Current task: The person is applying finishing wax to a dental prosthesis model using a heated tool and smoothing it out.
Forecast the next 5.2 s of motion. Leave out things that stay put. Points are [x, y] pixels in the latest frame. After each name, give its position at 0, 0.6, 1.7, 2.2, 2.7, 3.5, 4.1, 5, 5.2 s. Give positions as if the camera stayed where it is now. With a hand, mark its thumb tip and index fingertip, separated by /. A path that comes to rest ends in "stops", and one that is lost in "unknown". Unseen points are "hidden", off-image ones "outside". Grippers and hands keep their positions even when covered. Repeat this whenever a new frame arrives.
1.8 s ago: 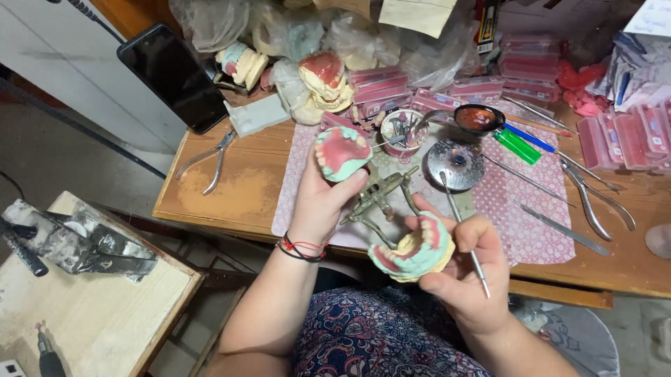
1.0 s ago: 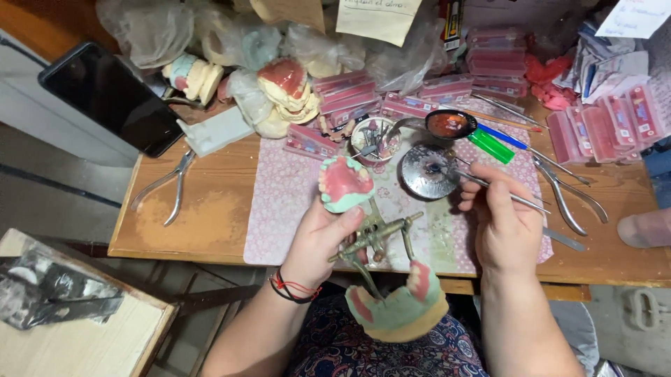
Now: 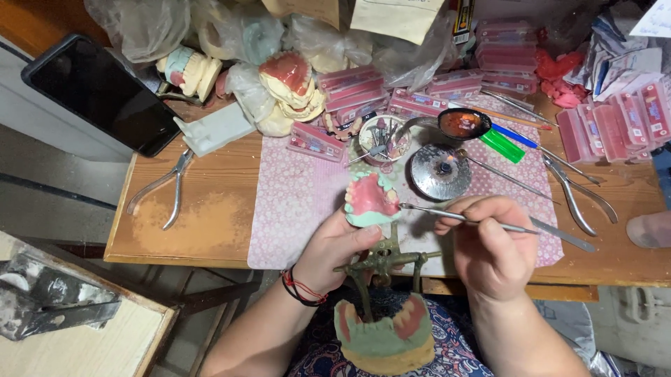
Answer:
dental articulator with denture models: [382, 262] [379, 268] [380, 270] [379, 272] [375, 277] [371, 268] [368, 268] [367, 273] [366, 276]
metal wax spatula: [469, 219] [461, 219] [464, 217] [461, 219] [448, 214] [534, 160] [461, 209] [434, 215] [433, 206]
left hand: [378, 227]/[385, 194] [378, 230]/[385, 207] [379, 233]/[388, 208] [379, 233]/[388, 215] [379, 240]/[386, 223] [371, 237]/[384, 219] [370, 223]/[379, 215] [370, 230]/[374, 228] [370, 231]/[375, 229]
right hand: [487, 225]/[467, 217] [476, 228]/[459, 218] [481, 224]/[464, 212] [478, 225]/[464, 215] [469, 217]/[453, 210] [530, 148]/[518, 148] [483, 212]/[466, 202] [454, 215]/[439, 208] [452, 211]/[437, 202]

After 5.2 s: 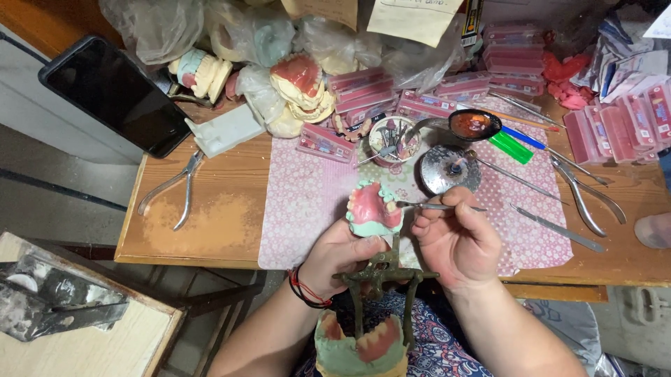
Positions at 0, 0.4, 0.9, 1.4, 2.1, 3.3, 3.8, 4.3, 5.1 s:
metal wax spatula: [442, 206] [440, 215] [440, 222] [444, 222] [443, 215] [517, 184] [444, 220] stops
left hand: [380, 231]/[386, 229] [382, 234]/[386, 229] [387, 231]/[390, 227] [380, 231]/[384, 231] [380, 234]/[385, 233] [382, 244]/[392, 223] [386, 240]/[389, 237] [380, 247]/[385, 237] [377, 247]/[385, 234]
right hand: [462, 211]/[447, 202] [462, 214]/[447, 209] [460, 222]/[445, 216] [465, 225]/[451, 217] [461, 214]/[448, 208] [534, 179]/[517, 179] [468, 213]/[450, 211] stops

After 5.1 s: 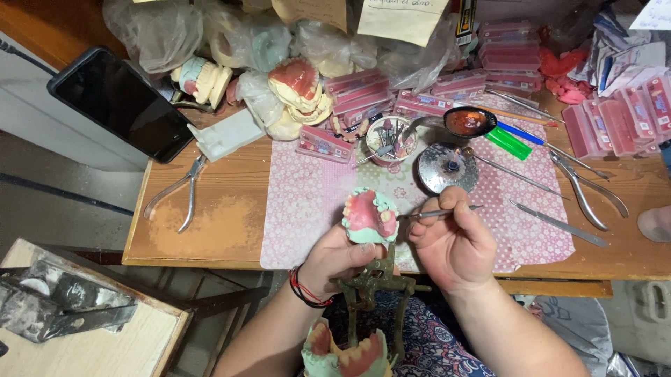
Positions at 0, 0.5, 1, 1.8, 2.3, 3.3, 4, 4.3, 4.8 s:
dental articulator with denture models: [371, 284] [370, 281] [371, 281] [387, 262] [383, 258] [380, 234] [377, 233] stops
metal wax spatula: [439, 213] [447, 218] [459, 223] [505, 177] [514, 170] [495, 188] [483, 202] [484, 204] [493, 203]
left hand: [373, 243]/[380, 231] [372, 242]/[378, 235] [372, 242]/[378, 236] [377, 234]/[369, 189] [379, 223]/[384, 192] [389, 204]/[404, 177] [386, 203]/[400, 186] [385, 203]/[399, 189] [384, 204]/[401, 181]
right hand: [461, 207]/[447, 204] [470, 211]/[456, 210] [481, 224]/[467, 219] [518, 171]/[495, 169] [535, 167]/[512, 164] [512, 187]/[494, 183] [494, 204]/[474, 198] [495, 210]/[476, 203] [506, 209]/[492, 202]

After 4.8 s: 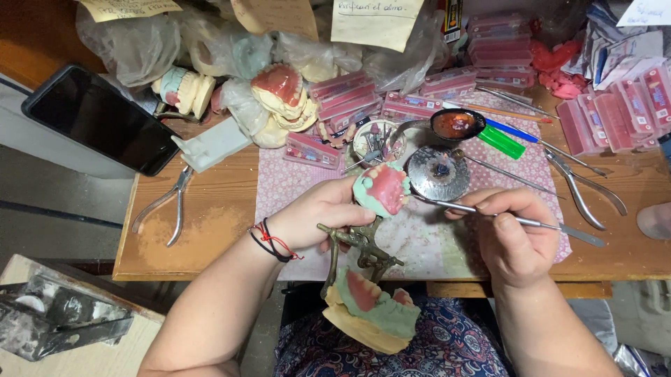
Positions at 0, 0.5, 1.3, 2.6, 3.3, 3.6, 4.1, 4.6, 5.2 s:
metal wax spatula: [485, 213] [483, 216] [531, 152] [472, 207] [469, 214] [472, 215] [467, 223] [461, 217] [526, 168]
left hand: [373, 216]/[391, 190] [374, 217]/[393, 193] [372, 218]/[393, 191] [373, 222]/[391, 203] [373, 224]/[393, 212] [373, 222]/[389, 204] [374, 222]/[392, 204] [374, 220]/[387, 204] [374, 221]/[395, 195]
right hand: [498, 220]/[484, 211] [496, 224]/[483, 214] [539, 141]/[511, 140] [483, 210]/[459, 201] [481, 220]/[458, 210] [485, 222]/[459, 211] [472, 230]/[450, 220] [469, 228]/[453, 215] [536, 162]/[522, 160]

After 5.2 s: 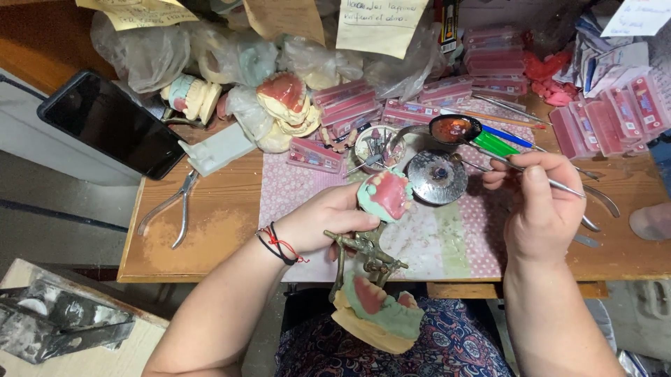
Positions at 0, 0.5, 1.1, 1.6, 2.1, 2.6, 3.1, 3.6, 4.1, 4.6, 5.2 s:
dental articulator with denture models: [367, 249] [370, 309] [377, 350] [388, 291] [344, 261] [344, 225] [349, 215] stops
metal wax spatula: [522, 170] [455, 234] [466, 267] [493, 252] [501, 230] [509, 186] [505, 192] [506, 192] [536, 160] [519, 177] [468, 228]
left hand: [377, 222]/[397, 197] [388, 278]/[414, 254] [409, 330]/[406, 320] [412, 370]/[364, 224] [346, 282]/[316, 243] [349, 244]/[322, 204] [358, 237]/[335, 188] [343, 227]/[320, 186] [352, 225]/[326, 192] [362, 236]/[325, 190] [343, 211]/[326, 187]
right hand: [531, 164]/[519, 163] [420, 312]/[445, 232] [432, 357]/[473, 296] [441, 322]/[490, 272] [458, 247]/[483, 234] [519, 180]/[492, 170] [517, 190]/[491, 179] [520, 190]/[490, 180] [546, 151]/[525, 151] [542, 176]/[520, 171] [475, 235]/[460, 225]

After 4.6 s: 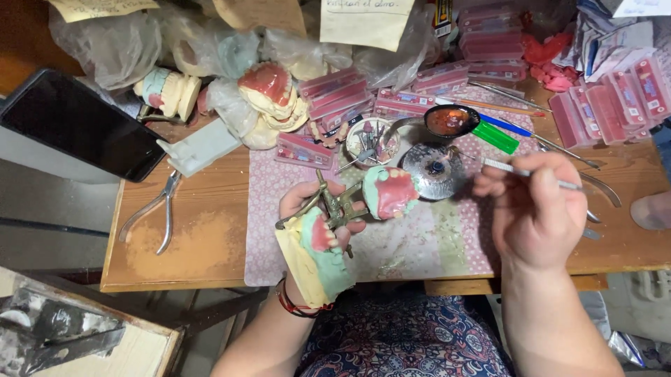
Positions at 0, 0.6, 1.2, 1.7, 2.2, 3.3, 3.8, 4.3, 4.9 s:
dental articulator with denture models: [335, 212] [339, 212] [342, 207] [351, 206] [346, 215] [350, 202] [347, 201] [346, 202] [349, 216]
metal wax spatula: [516, 171] [463, 226] [450, 232] [514, 158] [494, 188] [461, 228] [460, 230] [450, 230] [453, 233]
left hand: [352, 235]/[312, 189] [332, 210]/[313, 185] [324, 189]/[323, 179] [344, 222]/[333, 195] [356, 238]/[316, 183] [356, 228]/[300, 176] [351, 225]/[304, 175] [359, 226]/[304, 167] [290, 190]/[304, 156]
right hand: [540, 170]/[517, 164] [470, 234]/[454, 223] [451, 237]/[435, 228] [522, 150]/[506, 148] [509, 187]/[489, 183] [468, 235]/[453, 225] [469, 239]/[455, 227] [454, 241]/[443, 228] [461, 243]/[446, 230]

